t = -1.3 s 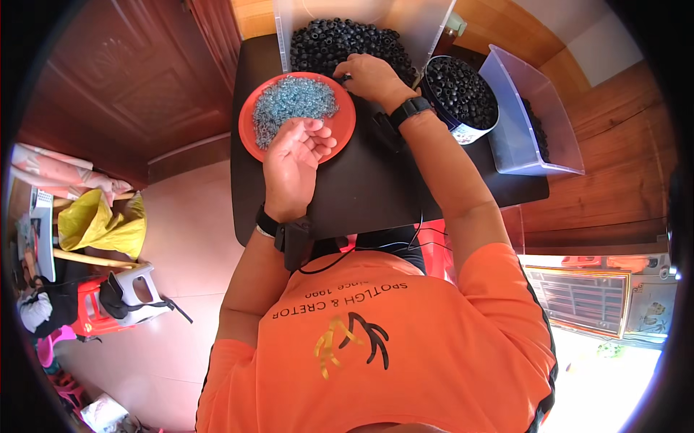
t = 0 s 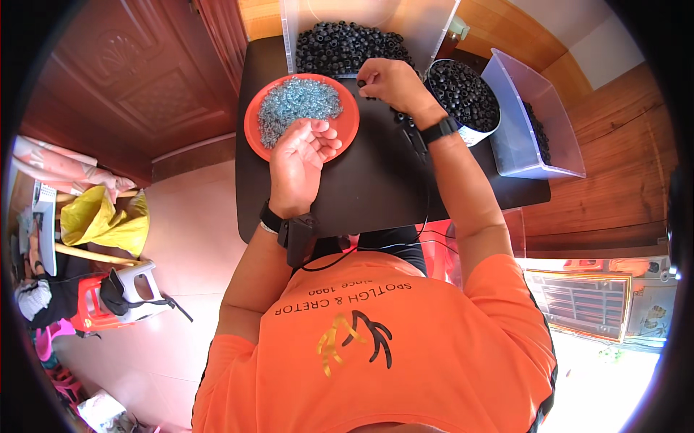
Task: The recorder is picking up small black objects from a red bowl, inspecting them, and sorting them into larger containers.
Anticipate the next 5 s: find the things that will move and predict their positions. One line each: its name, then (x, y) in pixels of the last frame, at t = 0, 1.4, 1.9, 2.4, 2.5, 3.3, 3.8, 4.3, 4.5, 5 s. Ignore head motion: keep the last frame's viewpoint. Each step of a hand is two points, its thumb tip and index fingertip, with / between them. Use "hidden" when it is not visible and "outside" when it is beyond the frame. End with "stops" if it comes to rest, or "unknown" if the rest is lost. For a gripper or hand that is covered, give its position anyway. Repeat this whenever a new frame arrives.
small black plastic socket: (361, 83) (320, 127) (320, 125) (293, 121) (292, 121) (292, 122) (295, 122) (322, 124) (321, 125) (314, 124)
left hand: (301, 126)/(320, 128) (303, 128)/(322, 124) (307, 127)/(323, 124) (281, 124)/(297, 123) (280, 123)/(294, 122) (281, 124)/(296, 124) (282, 125)/(298, 123) (307, 127)/(323, 126) (308, 125)/(324, 123) (306, 127)/(320, 129)
right hand: (367, 92)/(363, 80) (329, 136)/(322, 121) (329, 135)/(321, 120) (347, 111)/(344, 105) (339, 127)/(337, 121) (341, 120)/(341, 116) (336, 127)/(337, 124) (332, 111)/(325, 110) (327, 119)/(322, 116) (324, 123)/(321, 117)

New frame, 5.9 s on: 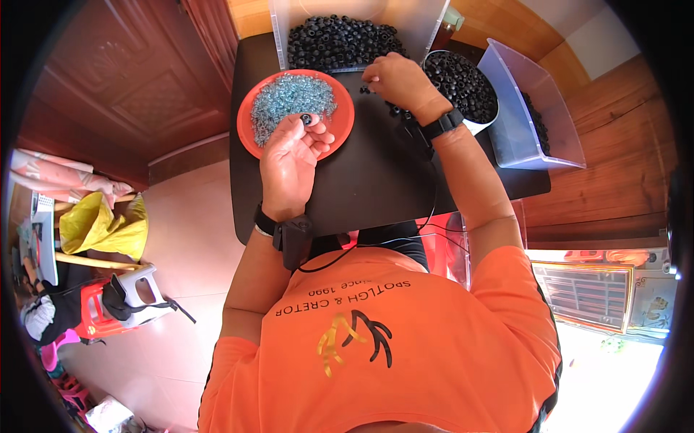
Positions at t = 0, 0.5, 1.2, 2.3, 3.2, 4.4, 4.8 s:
small black plastic socket: (306, 119) (313, 121) (318, 127) (317, 127) (309, 126) hidden hidden
small black plastic cap: hidden (348, 82) (326, 107) (315, 122) (310, 123) hidden hidden
right hand: (373, 84)/(369, 79) (350, 87)/(346, 84) (331, 104)/(318, 103) (323, 120)/(309, 119) (314, 137)/(305, 115) (532, 58)/(537, 47) (425, 54)/(423, 47)

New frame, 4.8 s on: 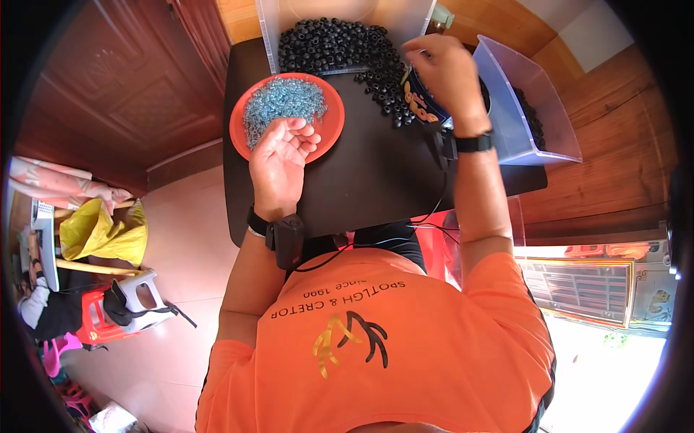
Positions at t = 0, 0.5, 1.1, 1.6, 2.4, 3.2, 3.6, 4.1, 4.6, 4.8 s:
small black plastic socket: hidden hidden (311, 124) (311, 126) (267, 120) (277, 119) (285, 122) (304, 123) (308, 126) (310, 127)
left hand: (277, 125)/(295, 126) (282, 123)/(301, 124) (297, 125)/(312, 125) (298, 127)/(316, 122) (256, 123)/(270, 120) (267, 123)/(279, 123) (275, 123)/(288, 120) (294, 126)/(305, 121) (308, 129)/(309, 127) (303, 126)/(311, 128)
right hand: (415, 53)/(414, 46) (386, 94)/(388, 91) (318, 137)/(312, 119) (318, 140)/(309, 120) (331, 112)/(326, 109) (325, 116)/(327, 110) (313, 125)/(309, 125) (320, 119)/(313, 122) (316, 124)/(315, 128) (315, 123)/(314, 126)

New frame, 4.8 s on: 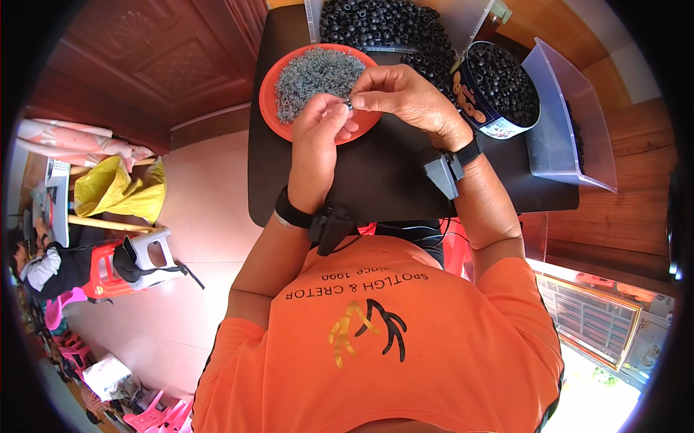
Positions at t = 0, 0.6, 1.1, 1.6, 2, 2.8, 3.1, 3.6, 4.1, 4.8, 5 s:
small black plastic socket: (348, 105) (341, 104) (332, 103) (334, 102) (335, 103) (342, 100) (344, 103) (350, 107) (356, 109) (351, 108) (350, 107)
small black plastic cap: hidden hidden hidden hidden hidden hidden (380, 77) (370, 95) (362, 104) (352, 106) (351, 106)
left hand: (341, 104)/(350, 107) (326, 101)/(342, 107) (321, 101)/(335, 103) (322, 99)/(330, 104) (324, 100)/(343, 102) (327, 100)/(342, 102) (330, 101)/(347, 105) (336, 106)/(354, 110) (342, 107)/(359, 111) (337, 102)/(351, 107) (338, 101)/(353, 104)
right hand: (354, 102)/(352, 105) (350, 103)/(345, 97) (343, 112)/(334, 94) (342, 114)/(337, 95) (340, 116)/(335, 97) (417, 76)/(413, 72) (387, 81)/(377, 73) (377, 100)/(370, 87) (370, 106)/(364, 99) (358, 123)/(355, 98) (354, 120)/(351, 96)

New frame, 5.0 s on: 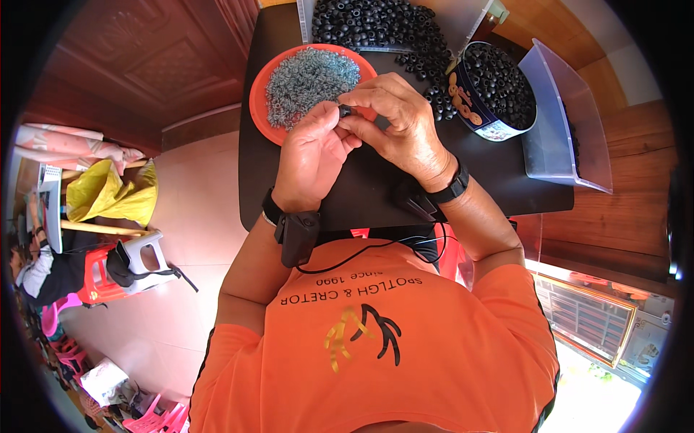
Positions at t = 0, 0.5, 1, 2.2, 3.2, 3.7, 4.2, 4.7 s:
small black plastic socket: hidden hidden hidden hidden (356, 110) (352, 111) (354, 112) (337, 108)
left hand: (331, 104)/(347, 107) (326, 107)/(349, 104) (327, 106)/(352, 102) (318, 101)/(338, 108) (338, 109)/(361, 110) (340, 114)/(352, 114) (338, 113)/(361, 112) (324, 108)/(345, 109)
right hand: (348, 123)/(345, 99) (347, 119)/(341, 101) (346, 120)/(342, 103) (455, 56)/(453, 49) (360, 124)/(350, 91) (361, 128)/(350, 103) (359, 127)/(357, 105) (368, 111)/(370, 97)

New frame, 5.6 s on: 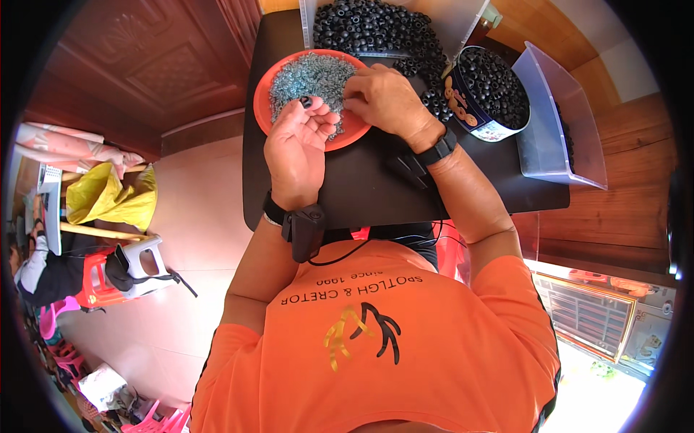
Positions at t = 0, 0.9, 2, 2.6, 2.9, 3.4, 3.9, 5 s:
small black plastic socket: (306, 102) (334, 108) (321, 107) (330, 108) (338, 109) (340, 111) (337, 111) (327, 105)
small black plastic cap: hidden hidden hidden (369, 78) (351, 92) (344, 102) (336, 105) (328, 103)
left hand: (293, 103)/(314, 103) (323, 110)/(336, 114) (310, 109)/(326, 111) (314, 109)/(332, 112) (321, 109)/(340, 110) (325, 109)/(348, 117) (323, 108)/(341, 113) (313, 103)/(330, 103)
right hand: (352, 102)/(352, 98) (349, 111)/(343, 98) (407, 72)/(406, 72) (375, 79)/(366, 73) (359, 93)/(345, 85) (352, 102)/(340, 95) (347, 109)/(335, 100) (334, 107)/(327, 94)

